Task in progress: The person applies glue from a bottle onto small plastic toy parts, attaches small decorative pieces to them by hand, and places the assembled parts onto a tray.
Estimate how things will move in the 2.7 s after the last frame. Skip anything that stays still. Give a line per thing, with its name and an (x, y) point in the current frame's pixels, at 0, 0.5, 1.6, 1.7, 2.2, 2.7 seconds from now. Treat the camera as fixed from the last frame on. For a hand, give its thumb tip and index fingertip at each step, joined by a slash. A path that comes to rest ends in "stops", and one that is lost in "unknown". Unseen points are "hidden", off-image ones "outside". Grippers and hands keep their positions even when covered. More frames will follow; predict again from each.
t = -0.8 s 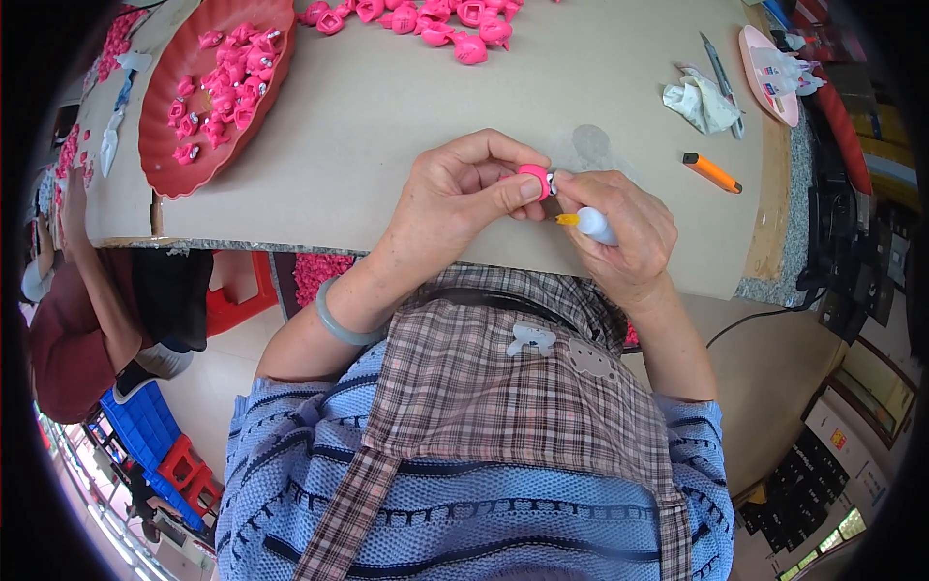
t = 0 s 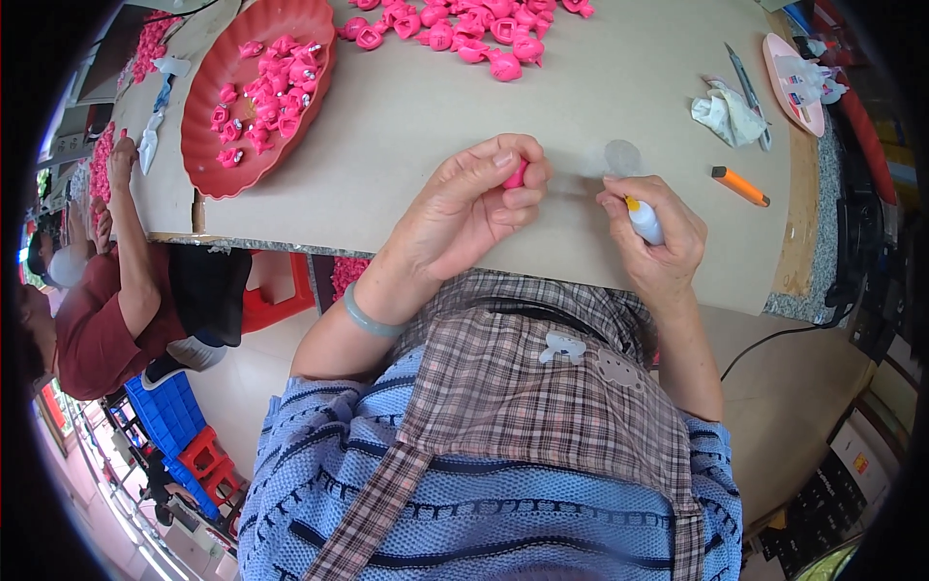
white glue bottle with yellow nozzle: (643, 219) (647, 208) (688, 62) (689, 59) (697, 65) (696, 74)
small pink plastic toy part: (514, 173) (464, 146) hidden hidden hidden hidden
left hand: (508, 151)/(541, 155) (474, 147)/(482, 146) (505, 119)/(532, 81) (517, 104)/(544, 67) outside outside
right hand: (606, 203)/(614, 184) (615, 201)/(627, 164) (672, 73)/(669, 38) (675, 69)/(672, 36) (687, 76)/(683, 46) (688, 84)/(684, 52)

